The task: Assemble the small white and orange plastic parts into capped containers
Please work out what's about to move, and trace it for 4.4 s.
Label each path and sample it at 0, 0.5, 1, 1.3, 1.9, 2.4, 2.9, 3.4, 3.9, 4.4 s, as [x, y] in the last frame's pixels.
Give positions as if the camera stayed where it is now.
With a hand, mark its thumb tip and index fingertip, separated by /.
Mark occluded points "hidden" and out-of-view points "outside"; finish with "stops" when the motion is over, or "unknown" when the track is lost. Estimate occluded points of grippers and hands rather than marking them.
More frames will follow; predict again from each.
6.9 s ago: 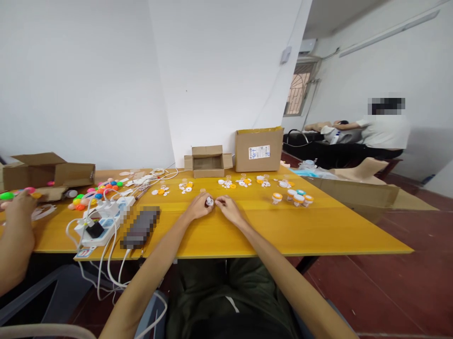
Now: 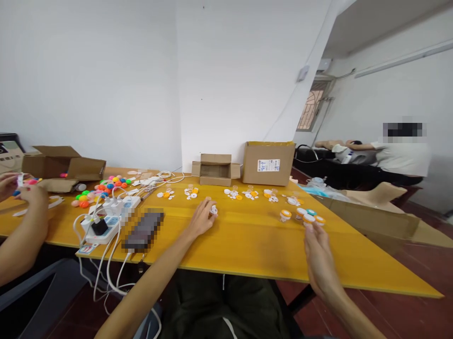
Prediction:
left hand: [214, 215]/[219, 205] [213, 214]/[214, 203] [210, 214]/[210, 206] stops
right hand: [301, 226]/[300, 217] [223, 223]/[223, 218] [215, 209]/[206, 196] [212, 208]/[200, 198] [216, 210]/[211, 194] [220, 223]/[220, 206] [215, 216]/[215, 199] [214, 205]/[206, 194] [214, 208]/[211, 196] [221, 195]/[223, 191]

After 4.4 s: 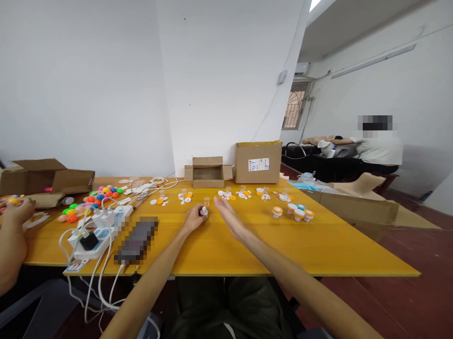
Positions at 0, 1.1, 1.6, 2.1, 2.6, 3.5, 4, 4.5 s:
left hand: [205, 217]/[204, 209] [188, 203]/[188, 201] [166, 216]/[171, 210] [167, 219]/[171, 215] [168, 220]/[172, 217] [223, 253]/[246, 258] [206, 218]/[199, 205] [207, 216]/[205, 210]
right hand: [214, 198]/[216, 194] [287, 219]/[272, 216] unknown

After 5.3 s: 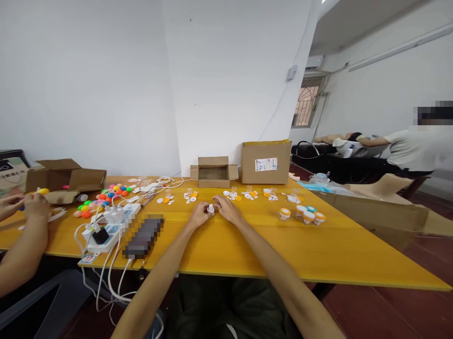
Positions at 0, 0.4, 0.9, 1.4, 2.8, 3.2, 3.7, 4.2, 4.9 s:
small clear plastic cup: [214, 201] [217, 202] [214, 206] [216, 208] stops
left hand: [213, 214]/[212, 210] [215, 216]/[214, 213] [217, 216]/[215, 214] [217, 216]/[215, 212] [214, 206]/[214, 204] stops
right hand: [215, 207]/[209, 202] [216, 202]/[216, 197] [213, 208]/[210, 204] [212, 211]/[209, 206] [213, 211]/[218, 206] [214, 211]/[219, 207] stops

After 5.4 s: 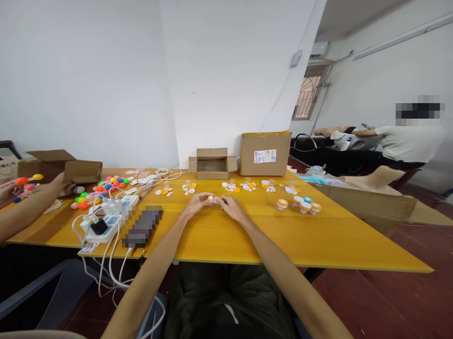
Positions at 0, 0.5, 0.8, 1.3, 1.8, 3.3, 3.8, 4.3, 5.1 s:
left hand: [215, 202]/[214, 196] [214, 196]/[213, 200] [213, 194]/[213, 201] [215, 200]/[214, 197] [216, 204]/[214, 196] [216, 205]/[214, 197] [218, 211]/[217, 202] [219, 211]/[217, 202] [219, 203]/[217, 194]
right hand: [214, 199]/[218, 207] [213, 203]/[216, 200] [213, 203]/[216, 201] [214, 198]/[218, 206] [216, 194]/[219, 210] [215, 195]/[221, 208] [215, 196]/[220, 210] [214, 198]/[219, 207] [215, 197]/[217, 196]

